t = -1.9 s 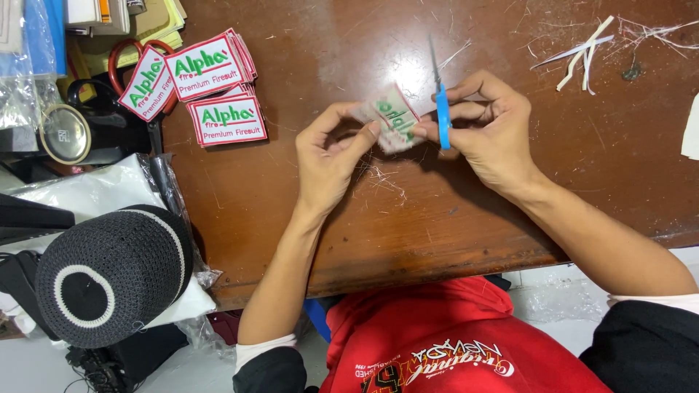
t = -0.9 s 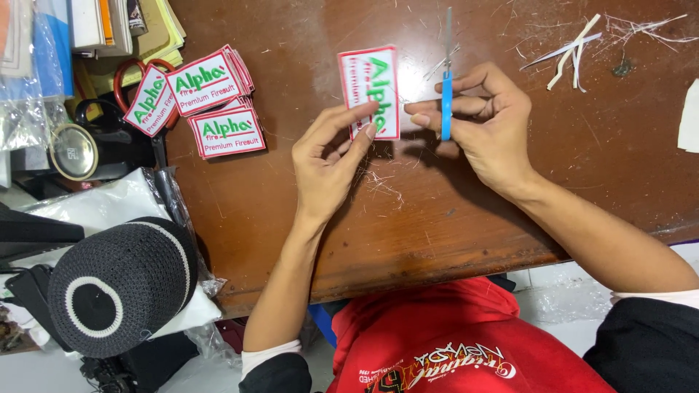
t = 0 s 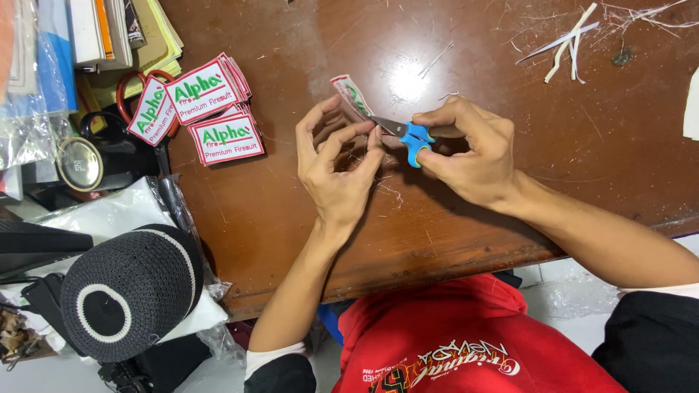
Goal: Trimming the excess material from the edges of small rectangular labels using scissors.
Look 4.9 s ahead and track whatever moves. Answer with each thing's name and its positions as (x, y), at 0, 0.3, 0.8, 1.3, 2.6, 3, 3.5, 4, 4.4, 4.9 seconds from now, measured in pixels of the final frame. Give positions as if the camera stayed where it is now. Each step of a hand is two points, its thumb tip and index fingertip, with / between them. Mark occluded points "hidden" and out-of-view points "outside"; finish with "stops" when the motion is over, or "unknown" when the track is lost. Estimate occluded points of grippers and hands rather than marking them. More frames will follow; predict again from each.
white Alpha label with red border: (358, 105) (369, 92) (367, 115) (382, 146) (351, 122) (386, 137) (403, 105) (386, 148) (390, 149) (393, 148)
blue-handled scissors: (406, 132) (432, 92) (420, 101) (431, 86) (401, 145) (432, 83) (461, 55) (429, 93) (420, 104) (422, 106)
left hand: (379, 131)/(369, 123) (375, 132)/(373, 127) (396, 150)/(388, 151) (385, 158)/(387, 151) (350, 125)/(349, 122) (387, 146)/(387, 142) (384, 153)/(358, 129) (381, 138)/(376, 122) (382, 140)/(383, 131) (382, 134)/(378, 129)
right hand: (423, 141)/(422, 119) (425, 110)/(445, 87) (433, 127)/(434, 98) (414, 117)/(444, 91) (408, 194)/(408, 161) (408, 123)/(442, 98) (427, 89)/(472, 70) (407, 131)/(436, 104) (400, 138)/(428, 113) (404, 137)/(434, 114)

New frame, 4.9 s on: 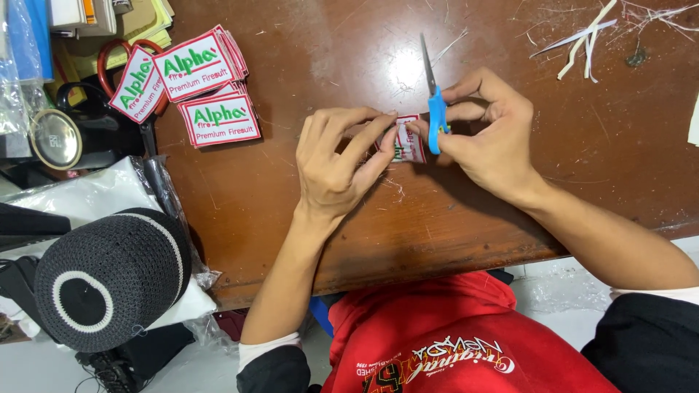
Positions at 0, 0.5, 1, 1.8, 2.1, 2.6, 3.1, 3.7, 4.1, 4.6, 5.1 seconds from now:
white Alpha label with red border: (402, 140) (410, 135) (417, 148) (410, 155) (403, 155) (380, 148) (371, 137) (369, 133) (369, 131) (398, 152) (413, 128)
blue-handled scissors: (435, 96) (442, 83) (433, 93) (423, 105) (422, 107) (429, 96) (403, 137) (406, 132) (405, 136) (436, 88) (442, 87)
left hand: (393, 124)/(389, 118) (395, 130)/(386, 121) (392, 158)/(391, 154) (372, 134)/(383, 135) (394, 146)/(375, 141) (373, 125)/(351, 116) (367, 116)/(344, 102) (368, 112)/(347, 105) (364, 111)/(343, 101) (393, 137)/(374, 102) (376, 127)/(374, 117)
right hand: (413, 128)/(447, 105) (415, 119)/(450, 96) (414, 125)/(442, 99) (405, 137)/(435, 113) (407, 137)/(436, 113) (414, 149)/(442, 117) (406, 177)/(409, 164) (420, 151)/(409, 163) (416, 164)/(403, 164) (410, 129)/(445, 98) (421, 113)/(457, 92)

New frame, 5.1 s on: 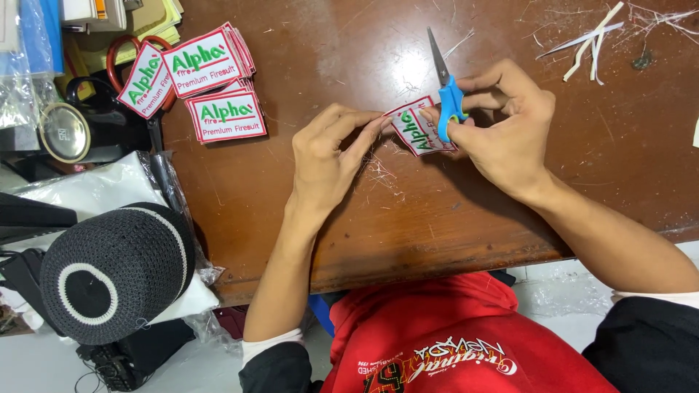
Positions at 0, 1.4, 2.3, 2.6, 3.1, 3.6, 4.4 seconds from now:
white Alpha label with red border: (419, 127) (390, 106) (393, 120) (394, 117) (394, 116) (415, 126) (407, 131)
blue-handled scissors: (449, 86) (413, 146) (419, 131) (420, 130) (422, 130) (455, 80) (449, 82)
left hand: (383, 126)/(381, 116) (347, 101)/(350, 101) (365, 117)/(367, 111) (363, 116)/(365, 110) (359, 117)/(361, 109) (378, 124)/(382, 116) (388, 126)/(389, 107)
right hand: (428, 112)/(464, 92) (420, 190)/(421, 175) (424, 171)/(425, 164) (426, 165)/(427, 161) (428, 170)/(429, 161) (426, 125)/(469, 93) (422, 123)/(457, 95)

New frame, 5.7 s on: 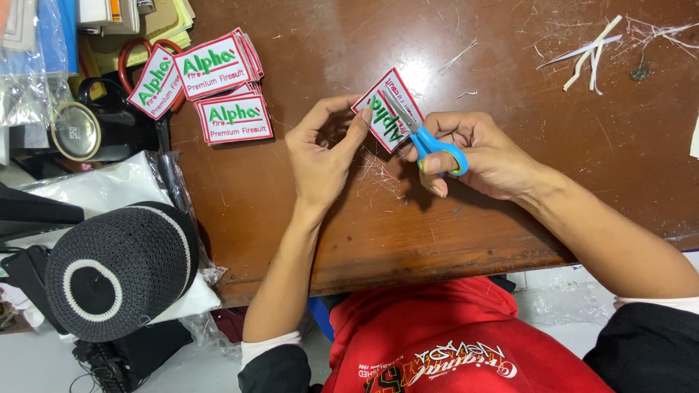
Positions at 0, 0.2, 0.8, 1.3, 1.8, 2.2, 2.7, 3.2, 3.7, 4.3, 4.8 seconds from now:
white Alpha label with red border: (388, 110) (389, 110) (388, 114) (417, 125) (413, 130) (413, 143) (388, 126) (389, 127) (392, 126) (424, 101) (408, 124)
blue-handled scissors: (417, 132) (418, 131) (446, 102) (460, 101) (441, 122) (444, 112) (428, 149) (424, 145) (461, 91) (485, 69) (465, 82)
left hand: (372, 108)/(365, 93) (372, 111)/(365, 96) (367, 109)/(360, 92) (400, 131)/(377, 115) (409, 135)/(406, 129) (402, 137)/(404, 130) (372, 120)/(373, 117) (377, 120)/(377, 110) (377, 122)/(379, 118) (388, 138)/(393, 146) (386, 125)/(380, 93)
right hand: (418, 167)/(418, 159) (419, 163)/(419, 155) (427, 145)/(440, 117) (433, 122)/(469, 92) (434, 133)/(455, 106) (420, 140)/(454, 105) (436, 196)/(440, 176) (426, 185)/(433, 170) (429, 140)/(470, 115) (450, 98)/(495, 76) (434, 118)/(474, 95)

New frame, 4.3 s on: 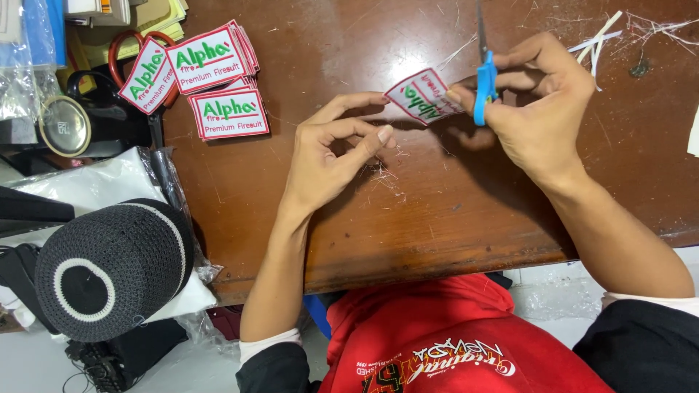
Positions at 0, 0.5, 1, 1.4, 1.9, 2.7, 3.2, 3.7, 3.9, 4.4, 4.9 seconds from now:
white Alpha label with red border: (424, 96) (408, 119) (391, 107) (387, 105) (388, 114) (382, 111) (395, 105) (400, 112) (396, 108) (391, 108) (390, 112)
blue-handled scissors: (486, 63) (466, 77) (417, 145) (417, 142) (415, 139) (416, 141) (410, 136) (412, 141) stops
left hand: (387, 134)/(392, 141) (386, 121)/(380, 87) (375, 112)/(370, 91) (372, 114)/(371, 98) (371, 109)/(371, 92) stops
right hand: (451, 93)/(496, 71) (434, 114)/(474, 90) (415, 195)/(421, 169) (417, 192)/(424, 170) (413, 187)/(419, 166) (415, 188)/(422, 169) (414, 178)/(409, 160) (410, 187)/(415, 158) (414, 189)/(420, 157) (411, 190)/(417, 165) (415, 190)/(416, 162)

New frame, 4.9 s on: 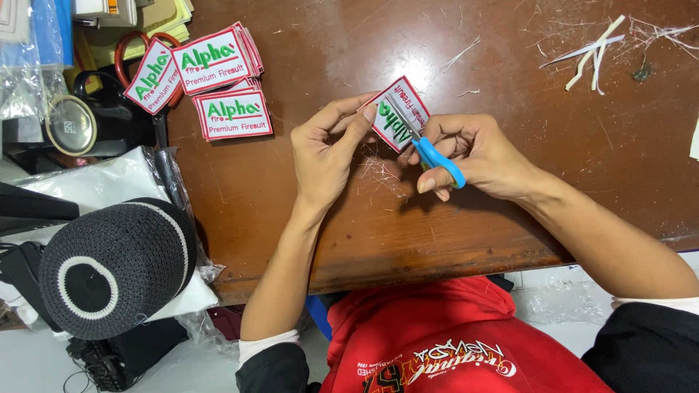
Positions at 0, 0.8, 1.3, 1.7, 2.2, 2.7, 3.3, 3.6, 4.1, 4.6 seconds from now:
blue-handled scissors: (419, 142) (417, 145) (419, 140) (416, 143) (416, 144) (409, 146) (408, 146) (412, 145) (406, 145) (414, 144)
left hand: (372, 111)/(374, 95) (373, 108)/(376, 92) (385, 115)/(388, 100) (374, 108)/(375, 93) (376, 113)/(379, 100) (371, 107)/(373, 96) (370, 110)/(370, 96) (373, 109)/(375, 96) (370, 110)/(372, 101) (372, 105)/(370, 90)
right hand: (418, 192)/(419, 164) (415, 191)/(422, 172) (415, 187)/(419, 162) (415, 191)/(421, 170) (415, 190)/(422, 171) (405, 192)/(410, 166) (404, 191)/(410, 162) (412, 188)/(414, 166) (397, 185)/(408, 151) (412, 191)/(415, 160)

